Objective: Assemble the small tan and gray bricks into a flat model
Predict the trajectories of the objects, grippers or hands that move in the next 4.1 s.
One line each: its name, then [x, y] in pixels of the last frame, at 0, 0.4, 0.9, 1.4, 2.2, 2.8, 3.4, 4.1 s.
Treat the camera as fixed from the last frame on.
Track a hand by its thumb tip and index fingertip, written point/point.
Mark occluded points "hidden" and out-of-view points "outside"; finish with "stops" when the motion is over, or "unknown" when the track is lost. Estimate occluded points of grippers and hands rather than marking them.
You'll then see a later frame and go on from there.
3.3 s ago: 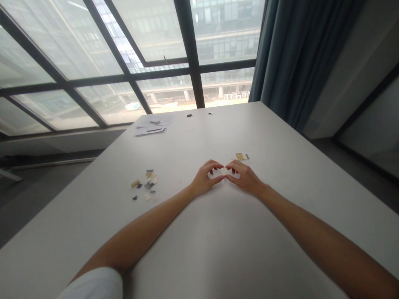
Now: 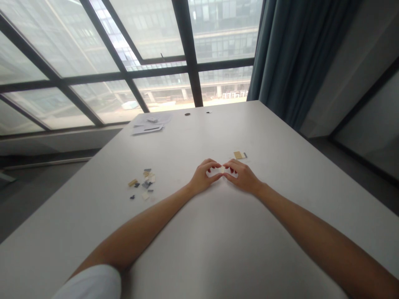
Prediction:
small cream plate brick: [223, 169] [223, 170] [223, 170] [223, 170] [223, 170] [223, 169] [223, 169] [249, 138]
right hand: [225, 174]/[223, 169] [225, 174]/[223, 169] [225, 174]/[223, 169] [225, 174]/[223, 169] [225, 174]/[223, 169] [225, 174]/[223, 168] [225, 173]/[222, 167] [248, 142]/[248, 138]

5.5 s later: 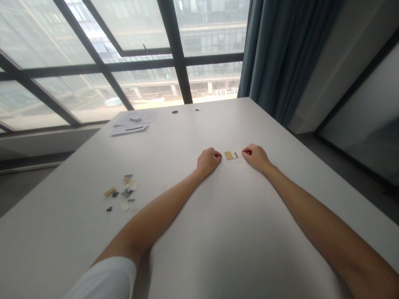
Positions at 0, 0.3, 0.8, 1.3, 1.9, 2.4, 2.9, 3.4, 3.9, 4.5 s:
left hand: [220, 156]/[221, 157] [222, 156]/[223, 157] [223, 156]/[225, 156] [222, 155]/[223, 157] [218, 153]/[215, 161] [218, 153]/[213, 161] [209, 145]/[203, 153] [153, 157]/[152, 161] [128, 175]/[131, 175] [131, 172]/[131, 173]
right hand: [244, 153]/[243, 155] [243, 154]/[242, 155] [242, 154]/[241, 156] [246, 148]/[244, 149] [224, 167]/[224, 171] [224, 170]/[223, 174] stops

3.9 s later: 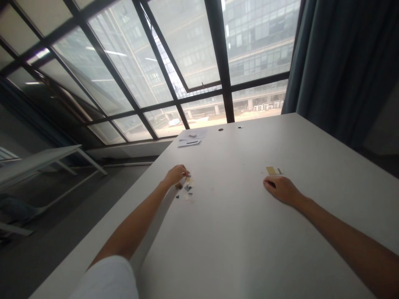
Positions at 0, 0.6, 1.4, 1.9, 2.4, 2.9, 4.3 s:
small gray plate brick: [187, 174] [189, 172] [260, 181] [262, 181] [262, 182] [263, 175] [262, 173]
left hand: [188, 174]/[189, 175] [190, 172]/[190, 173] [257, 182]/[259, 183] [260, 182]/[263, 183] [262, 184]/[264, 184] [258, 176]/[259, 166] [261, 176]/[260, 169]
right hand: [266, 182]/[266, 187] [266, 183]/[265, 187] [264, 179]/[263, 182] [264, 181]/[265, 184] [265, 183]/[266, 186] [266, 176]/[266, 178] [265, 174]/[264, 176]

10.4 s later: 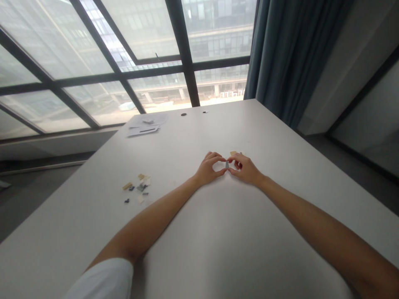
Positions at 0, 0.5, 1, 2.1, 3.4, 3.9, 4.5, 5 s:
small gray plate brick: [227, 165] [227, 165] [227, 165] [250, 151] [247, 153] stops
left hand: [226, 169]/[227, 162] [227, 169]/[227, 162] [226, 168]/[227, 162] [223, 166]/[223, 156] [225, 160]/[226, 156] stops
right hand: [230, 169]/[228, 164] [230, 169]/[228, 164] [230, 168]/[228, 164] [251, 151]/[251, 147] [250, 156]/[249, 155] stops

